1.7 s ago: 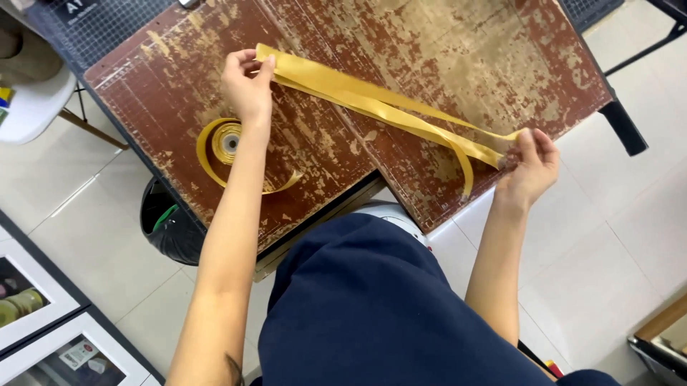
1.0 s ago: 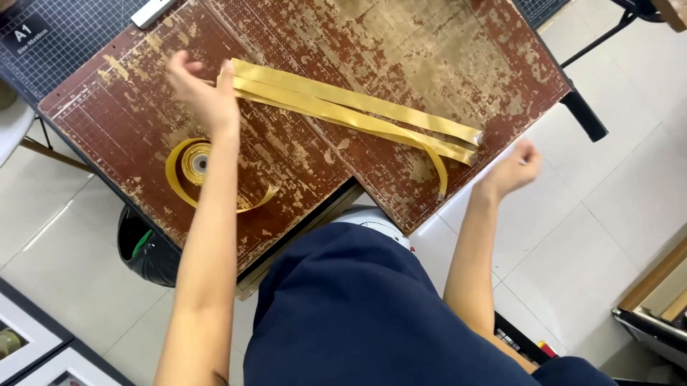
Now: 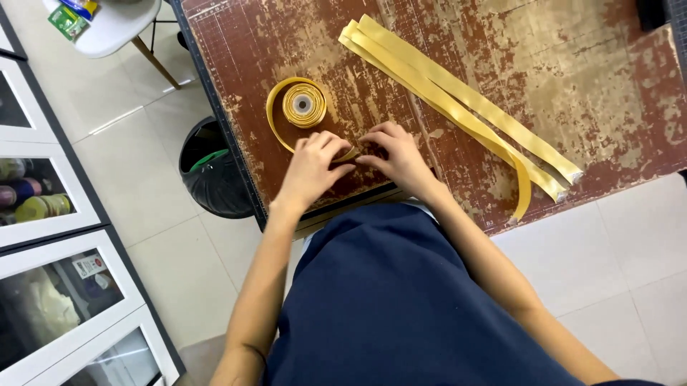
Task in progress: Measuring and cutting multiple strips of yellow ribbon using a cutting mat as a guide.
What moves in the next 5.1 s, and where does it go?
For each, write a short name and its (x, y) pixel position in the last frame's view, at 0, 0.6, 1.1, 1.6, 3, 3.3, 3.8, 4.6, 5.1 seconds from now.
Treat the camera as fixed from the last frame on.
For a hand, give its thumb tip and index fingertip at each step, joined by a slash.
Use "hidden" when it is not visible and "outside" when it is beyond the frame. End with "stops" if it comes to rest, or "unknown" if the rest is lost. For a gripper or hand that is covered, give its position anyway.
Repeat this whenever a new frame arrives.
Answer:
roll of yellow ribbon: (304, 104) (312, 105) (300, 84) (296, 92) stops
left hand: (352, 168)/(348, 149) (294, 119)/(312, 108) (281, 110)/(300, 86) (331, 134)/(350, 117) (342, 154)/(340, 144) (347, 156)/(343, 139) (338, 166)/(333, 157) (342, 167)/(329, 158) (340, 167)/(325, 153)
right hand: (359, 158)/(363, 140) (441, 159)/(440, 155) unknown

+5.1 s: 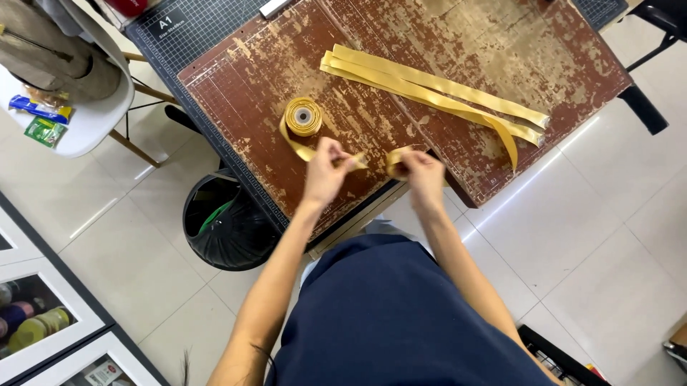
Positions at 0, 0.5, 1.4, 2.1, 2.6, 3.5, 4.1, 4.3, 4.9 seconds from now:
roll of yellow ribbon: (303, 116) (303, 116) (303, 116) (303, 116) (314, 110) (309, 117) (314, 116) (321, 119) (314, 117)
yellow ribbon strip: (441, 84) (441, 84) (441, 84) (441, 84) (441, 84) (457, 63) (453, 56) stops
yellow ribbon strip: (397, 163) (424, 176) (445, 127) (454, 50) (446, 38) stops
left hand: (361, 164)/(346, 156) (428, 192)/(427, 157) (351, 64)/(349, 64) (339, 13)/(324, 15) (311, 118)/(317, 101) (304, 153)/(286, 142) (255, 120)/(254, 114) (313, 86)/(318, 77) (301, 133)/(312, 120)
right hand: (398, 153)/(393, 157) (421, 177)/(426, 180) (544, 179)/(536, 175) (570, 69)/(563, 73) (441, 124)/(435, 104) (456, 70)/(459, 60) (338, 122)/(330, 83) (323, 110)/(327, 48) (461, 117)/(450, 129)

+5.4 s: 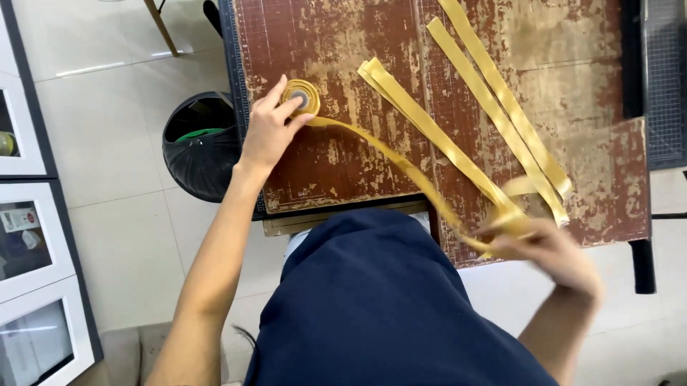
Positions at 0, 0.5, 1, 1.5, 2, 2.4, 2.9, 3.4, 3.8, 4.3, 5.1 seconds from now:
yellow ribbon strip: hidden hidden hidden hidden hidden hidden (443, 172) (480, 202) (592, 224) (465, 198) (409, 179)
left hand: (310, 117)/(303, 99) (380, 189)/(392, 155) (372, 173)/(377, 169) (367, 177)/(358, 174) (364, 179)/(349, 179) (370, 177)/(353, 179) (341, 172)/(340, 153) (427, 175)/(441, 144) (421, 210)/(425, 211) (364, 128)/(361, 131) (341, 97)/(352, 69)
right hand: (499, 241)/(490, 242) (511, 202)/(496, 198) (628, 216)/(630, 209) (363, 178)/(366, 159) (359, 186)/(366, 175) (371, 164)/(379, 160) (437, 132)/(443, 129) (481, 159)/(479, 155) outside (538, 247)/(545, 240) (437, 234)/(437, 210)

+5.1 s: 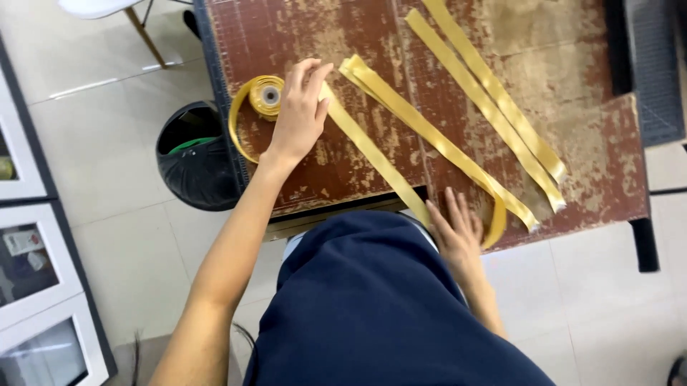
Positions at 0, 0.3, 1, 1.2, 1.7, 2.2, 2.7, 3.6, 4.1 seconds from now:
roll of yellow ribbon: (269, 95) (269, 97) (272, 100) (269, 97) (268, 97) (283, 98) stops
yellow ribbon strip: hidden hidden hidden hidden hidden hidden hidden (390, 141) (430, 187)
left hand: (323, 97)/(330, 69) (274, 106)/(273, 106) (248, 102)/(268, 101) (241, 107)/(265, 104) (265, 121)/(268, 101) (301, 140)/(305, 103) (337, 161)/(336, 162) (295, 161)/(298, 165) (380, 145)/(394, 131)
right hand: (432, 226)/(430, 203) (457, 210)/(456, 188) (302, 182)/(292, 149) (306, 192)/(318, 184) (571, 248)/(581, 215) (634, 286)/(627, 272) (394, 165)/(401, 128) (372, 125)/(375, 128) (424, 152)/(428, 140)

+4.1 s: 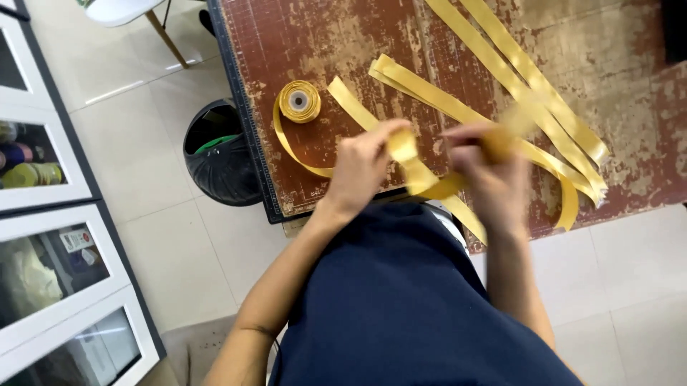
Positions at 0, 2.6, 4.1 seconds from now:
roll of yellow ribbon: (298, 101) (275, 113) (274, 121)
yellow ribbon strip: (451, 184) (408, 176) (408, 176)
left hand: (397, 142)/(411, 127) (326, 145)/(322, 142) (305, 149)/(299, 135)

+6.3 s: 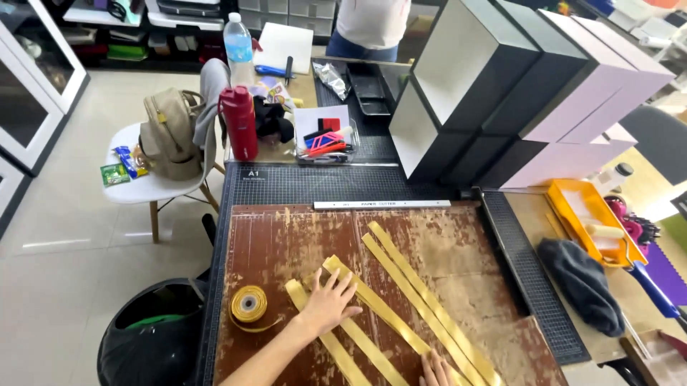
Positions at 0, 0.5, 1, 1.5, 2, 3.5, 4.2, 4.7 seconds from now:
roll of yellow ribbon: (249, 303) (261, 295) (252, 303) (251, 302) (248, 299) (259, 307) stops
left hand: (365, 311)/(360, 280) (272, 305)/(277, 285) (230, 310)/(249, 296) (233, 315)/(251, 304) (229, 318)/(249, 303) (264, 336)/(278, 316) (251, 326)/(253, 330) (256, 324)/(266, 319)
right hand: (437, 376)/(430, 353) (392, 355)/(389, 338) (280, 355)/(286, 327) (255, 337)/(276, 303) (310, 376)/(329, 368) outside (250, 349)/(255, 327) (267, 332)/(258, 328)

